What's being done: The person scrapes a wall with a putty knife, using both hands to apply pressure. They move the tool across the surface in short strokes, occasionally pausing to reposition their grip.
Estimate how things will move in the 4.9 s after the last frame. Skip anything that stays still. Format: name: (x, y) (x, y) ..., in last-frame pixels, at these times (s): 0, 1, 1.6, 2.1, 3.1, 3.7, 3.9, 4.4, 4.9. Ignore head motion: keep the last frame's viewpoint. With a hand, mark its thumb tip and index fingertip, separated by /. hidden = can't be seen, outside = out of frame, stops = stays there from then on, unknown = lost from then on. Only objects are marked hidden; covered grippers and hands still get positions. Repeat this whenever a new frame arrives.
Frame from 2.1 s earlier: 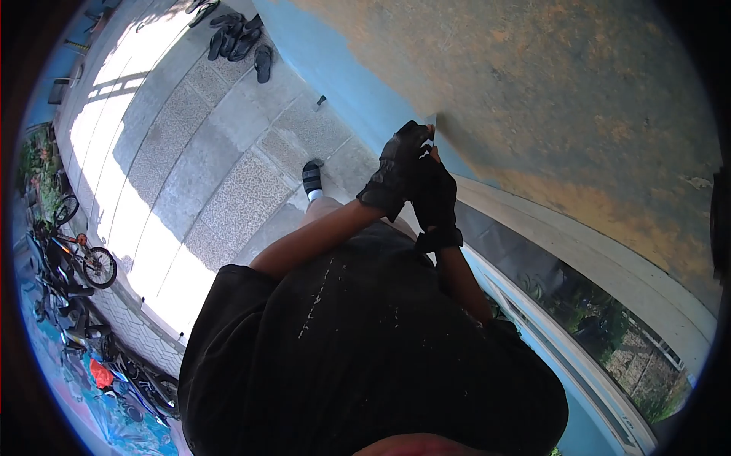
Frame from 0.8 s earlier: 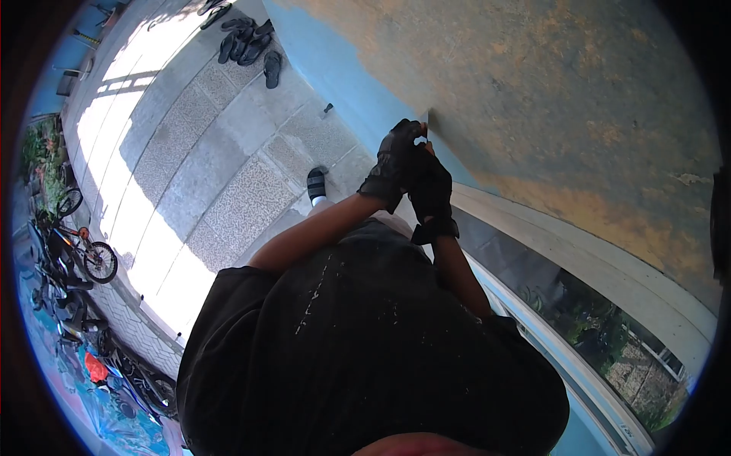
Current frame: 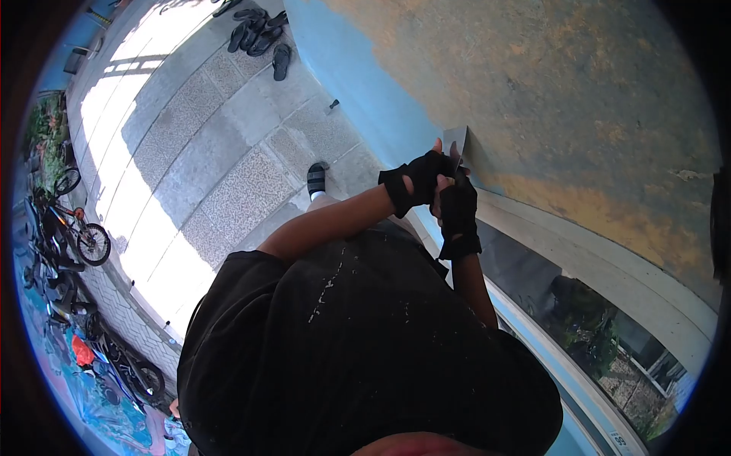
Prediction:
metal putty knife: (455, 154) (448, 137) (445, 136) (451, 146) (450, 147) (435, 128) stops
left hand: (451, 162)/(459, 171) (438, 128)/(452, 156) (439, 126)/(448, 153) (442, 129)/(446, 157) (439, 129)/(446, 156) (428, 116)/(437, 143) stops
right hand: (442, 175)/(440, 166) (446, 156)/(438, 159) (441, 154)/(436, 152) (442, 161)/(438, 155) (442, 159)/(434, 161) (433, 147)/(434, 142) (433, 149)/(432, 144) (430, 146)/(428, 142) (431, 145)/(432, 138)

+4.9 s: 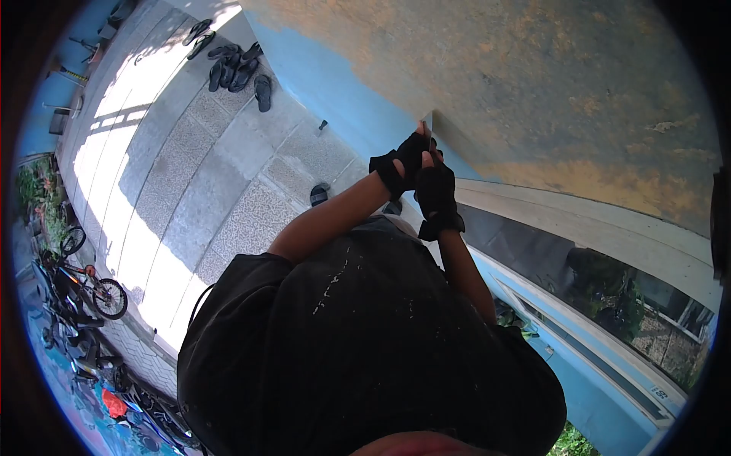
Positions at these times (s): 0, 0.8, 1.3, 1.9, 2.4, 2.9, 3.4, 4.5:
metal putty knife: (429, 136) (416, 122) (422, 129) (410, 119) (423, 128) (409, 117) (409, 127) (394, 135)
left hand: (416, 119)/(427, 144) (406, 112)/(423, 136) (410, 116)/(419, 140) (402, 110)/(419, 132) (413, 115)/(424, 140) (399, 108)/(418, 129) (391, 116)/(416, 131) (366, 145)/(383, 150)
right hand: (424, 149)/(423, 142) (414, 143)/(412, 140) (417, 146)/(415, 142) (411, 137)/(409, 139) (422, 146)/(414, 143) (409, 137)/(408, 138) (414, 142)/(408, 143) (398, 145)/(395, 138)

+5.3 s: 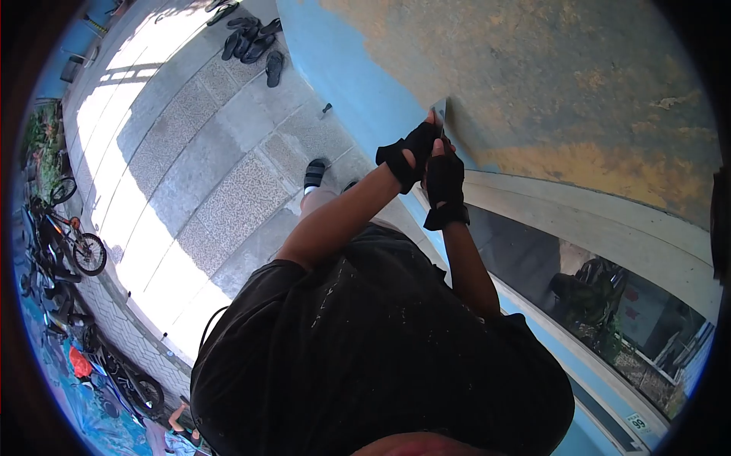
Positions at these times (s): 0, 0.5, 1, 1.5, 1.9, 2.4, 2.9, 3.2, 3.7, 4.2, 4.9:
metal putty knife: (440, 123) (430, 117) (436, 121) (430, 118) (435, 122) (434, 128) (406, 116) (412, 126) (444, 162) (456, 149) (449, 135)
left hand: (430, 113)/(446, 138) (425, 111)/(434, 135) (428, 111)/(440, 135) (424, 108)/(434, 130) (427, 110)/(435, 133) (410, 116)/(419, 129) (400, 135)/(403, 144) (392, 137)/(394, 148) (427, 168)/(424, 160) (442, 139)/(467, 168) (437, 124)/(457, 150)
right hand: (440, 140)/(430, 147) (431, 136)/(428, 134) (431, 136)/(430, 131) (423, 135)/(421, 130) (426, 138)/(428, 130) (430, 144)/(422, 141) (395, 137)/(410, 119) (397, 146)/(412, 127) (438, 179)/(436, 164) (445, 172)/(442, 173) (449, 153)/(442, 155)

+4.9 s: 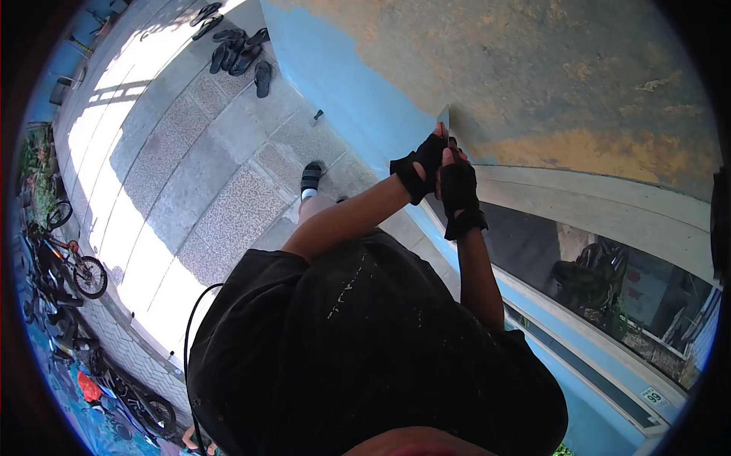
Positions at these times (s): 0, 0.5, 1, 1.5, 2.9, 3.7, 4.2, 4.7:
metal putty knife: (445, 132) (440, 127) (433, 122) (430, 127) (442, 141) (440, 127) (429, 125) (431, 128)
left hand: (433, 122)/(454, 145) (433, 121)/(446, 145) (425, 115)/(441, 138) (424, 121)/(436, 144) (447, 159)/(445, 137) (441, 137)/(440, 126) (432, 132)/(431, 123) (433, 138)/(433, 128)
right hand: (447, 149)/(440, 152) (441, 146)/(437, 144) (435, 139)/(431, 135) (431, 148)/(423, 155) (446, 154)/(425, 172) (428, 154)/(432, 133) (419, 146)/(425, 126) (419, 150)/(425, 138)

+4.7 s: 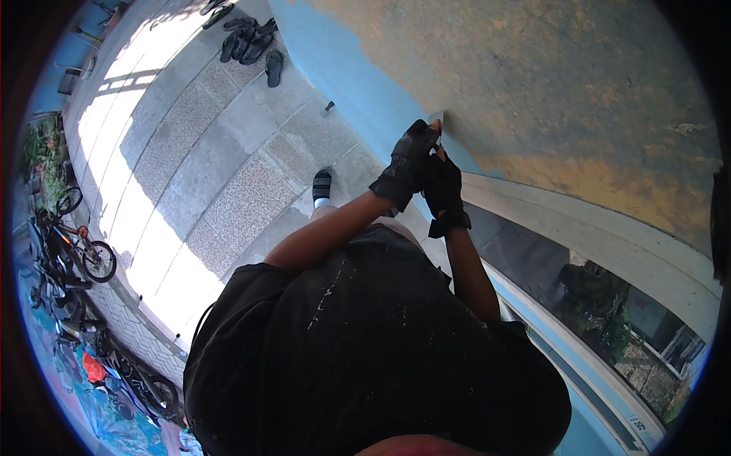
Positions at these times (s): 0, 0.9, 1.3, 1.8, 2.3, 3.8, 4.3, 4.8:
metal putty knife: (437, 136) (430, 130) (429, 132) (419, 152) (417, 162) (455, 160) (422, 169) (441, 165)
left hand: (438, 147)/(439, 136) (431, 135)/(431, 124) (431, 149)/(429, 119) (372, 200)/(471, 216) (185, 423)/outside (420, 139)/(429, 153) (382, 363)/(488, 376) (406, 237)/(405, 250)
right hand: (424, 158)/(431, 145) (416, 142)/(421, 128) (420, 154)/(419, 148) (407, 173)/(413, 160) (400, 185)/(412, 166) (459, 175)/(448, 187) (428, 183)/(426, 200) (445, 179)/(436, 193)

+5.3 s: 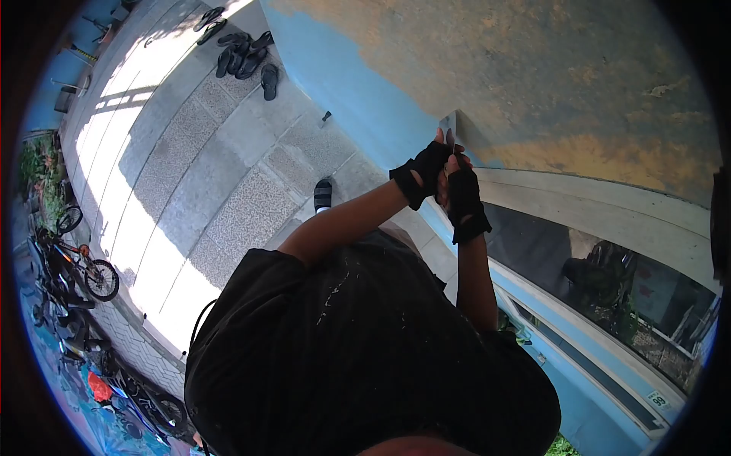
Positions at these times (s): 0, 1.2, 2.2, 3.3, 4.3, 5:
metal putty knife: (450, 137) (434, 133) (425, 126) (418, 115) (409, 106) (395, 89)
left hand: (438, 130)/(460, 149) (426, 119)/(434, 145) (417, 110)/(425, 138) (411, 102)/(420, 130) (406, 94)/(417, 121) (386, 81)/(407, 104)
right hand: (453, 157)/(440, 161) (431, 149)/(428, 148) (421, 141)/(419, 138) (415, 133)/(416, 127) (409, 123)/(406, 118) (397, 106)/(392, 108)

